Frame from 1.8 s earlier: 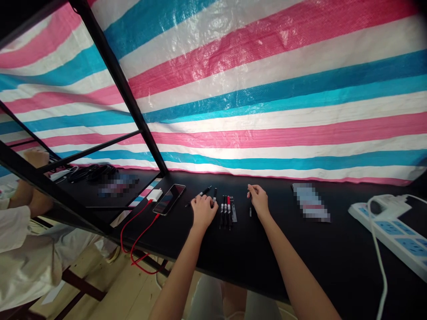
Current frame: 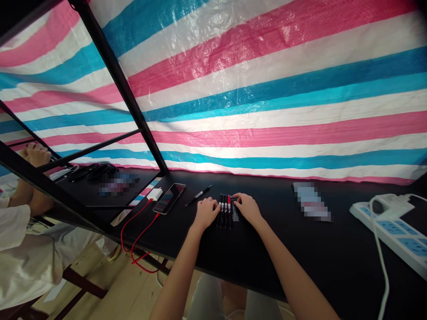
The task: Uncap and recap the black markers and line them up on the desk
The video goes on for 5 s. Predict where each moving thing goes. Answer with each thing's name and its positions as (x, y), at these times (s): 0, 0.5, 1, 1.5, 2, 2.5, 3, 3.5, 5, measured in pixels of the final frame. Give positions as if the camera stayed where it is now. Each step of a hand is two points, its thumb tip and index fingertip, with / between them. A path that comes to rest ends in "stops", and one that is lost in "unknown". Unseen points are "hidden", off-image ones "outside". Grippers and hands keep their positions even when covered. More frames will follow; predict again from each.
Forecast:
black marker: (199, 196) (199, 196) (199, 196) (200, 195) (202, 198) (210, 196) (219, 195) (215, 195) (216, 210)
thin ink refill: hidden hidden hidden hidden hidden hidden hidden (240, 187) (239, 210)
left hand: (219, 205)/(217, 210) (221, 204)/(217, 208) (220, 204)/(217, 209) (211, 199)/(209, 202) (206, 200)/(203, 195) (209, 196)/(208, 198) (219, 198)/(219, 196) (215, 197)/(215, 196) (216, 204)/(213, 207)
right hand: (236, 202)/(233, 199) (236, 200)/(233, 198) (239, 199)/(233, 199) (238, 200)/(234, 198) (238, 200)/(234, 199) (238, 199)/(233, 198) (234, 190)/(228, 189) (254, 183)/(249, 184) (238, 202)/(237, 196)

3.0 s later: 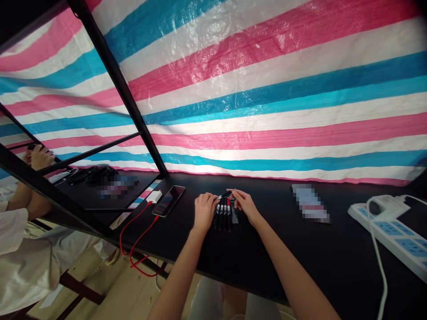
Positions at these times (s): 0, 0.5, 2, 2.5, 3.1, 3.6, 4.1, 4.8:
black marker: (218, 197) (214, 197) (216, 212) stops
thin ink refill: hidden (239, 189) (238, 211) stops
left hand: (218, 200)/(219, 198) (214, 199)/(214, 198) (216, 206)/(213, 209) (217, 206)/(214, 210) (216, 204)/(213, 209) (216, 205)/(213, 209) (217, 203)/(214, 209) (213, 201)/(212, 206)
right hand: (233, 192)/(227, 191) (253, 184)/(248, 186) (238, 204)/(236, 198) stops

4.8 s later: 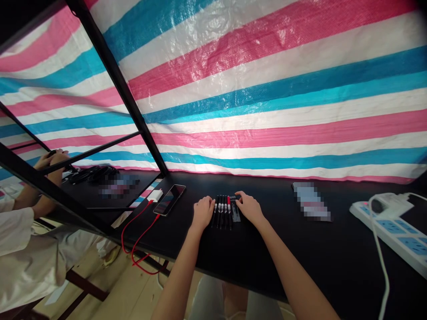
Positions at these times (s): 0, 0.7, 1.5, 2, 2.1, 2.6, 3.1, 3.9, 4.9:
black marker: (216, 211) (215, 211) (210, 203) (211, 203) (212, 202) (214, 203) (214, 200) (215, 200) (213, 195)
thin ink refill: (239, 211) (239, 211) (239, 210) (241, 209) (242, 208) (240, 193) (241, 190) (243, 189) hidden
left hand: (214, 200)/(213, 205) (214, 203)/(209, 206) (211, 201)/(209, 203) (212, 202)/(209, 203) (212, 202)/(210, 203) (217, 202)/(217, 203) (217, 201)/(218, 201) (219, 201)/(221, 199) (215, 198)/(216, 195)
right hand: (238, 201)/(236, 195) (238, 201)/(241, 188) (239, 203)/(242, 202) (244, 203)/(244, 203) (244, 203)/(245, 203) (242, 189)/(238, 191) (245, 187)/(241, 188) (247, 187)/(244, 187) (236, 195)/(235, 198)

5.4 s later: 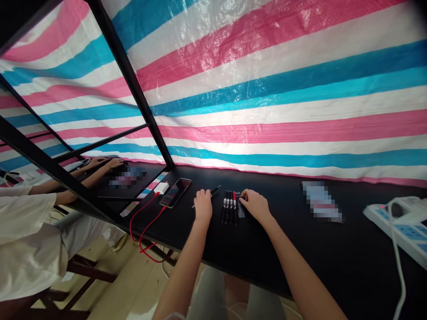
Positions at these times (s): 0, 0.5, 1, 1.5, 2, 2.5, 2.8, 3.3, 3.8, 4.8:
black marker: (224, 206) (224, 206) (221, 201) (221, 194) (222, 195) (225, 195) (223, 192) (211, 195) (207, 195) (205, 195)
thin ink refill: (242, 207) (244, 208) (246, 207) (246, 190) (248, 185) (244, 187) hidden hidden hidden hidden
left hand: (210, 195)/(211, 194) (221, 196)/(218, 196) (221, 200)/(219, 199) (220, 194)/(220, 194) (222, 195)/(222, 195) (223, 196)/(224, 195) (221, 194)/(222, 193) (211, 195)/(210, 196) (207, 197)/(205, 196) (227, 197)/(224, 199)
right hand: (242, 198)/(243, 198) (243, 199)/(244, 199) (249, 200)/(250, 200) (248, 189)/(245, 192) (254, 182)/(249, 183) (248, 184)/(242, 186) (238, 192)/(233, 196) (239, 195)/(234, 198) (238, 196)/(235, 200) (242, 199)/(245, 201)

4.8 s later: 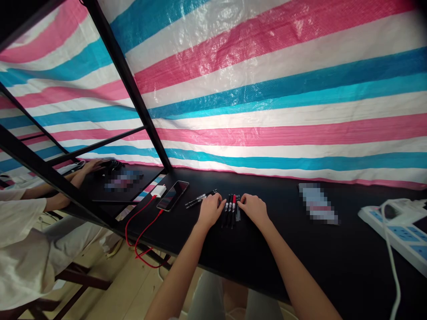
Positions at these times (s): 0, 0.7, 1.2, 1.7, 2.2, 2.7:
black marker: (226, 211) (221, 209) (220, 198) (222, 199) stops
thin ink refill: (240, 211) (242, 208) (243, 207) (248, 187) (251, 186) (246, 189)
right hand: (240, 202)/(243, 204) (249, 203)/(249, 203) (242, 200)/(241, 205) (253, 186)/(247, 186) (254, 185)/(249, 185) (247, 188)/(242, 189)

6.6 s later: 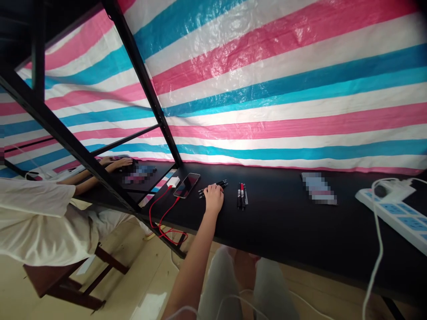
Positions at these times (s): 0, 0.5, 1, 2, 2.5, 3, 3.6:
black marker: (239, 196) (239, 196) (239, 196) (238, 195) (229, 191) (231, 189) (224, 182)
thin ink refill: (246, 195) (246, 195) (246, 195) (248, 194) (253, 178) (255, 177) hidden
left hand: (220, 192)/(221, 192) (220, 192)/(222, 192) (224, 190)/(225, 190) (236, 196)/(231, 196) (232, 191)/(231, 192) (232, 190)/(232, 189) (224, 185)/(224, 183)

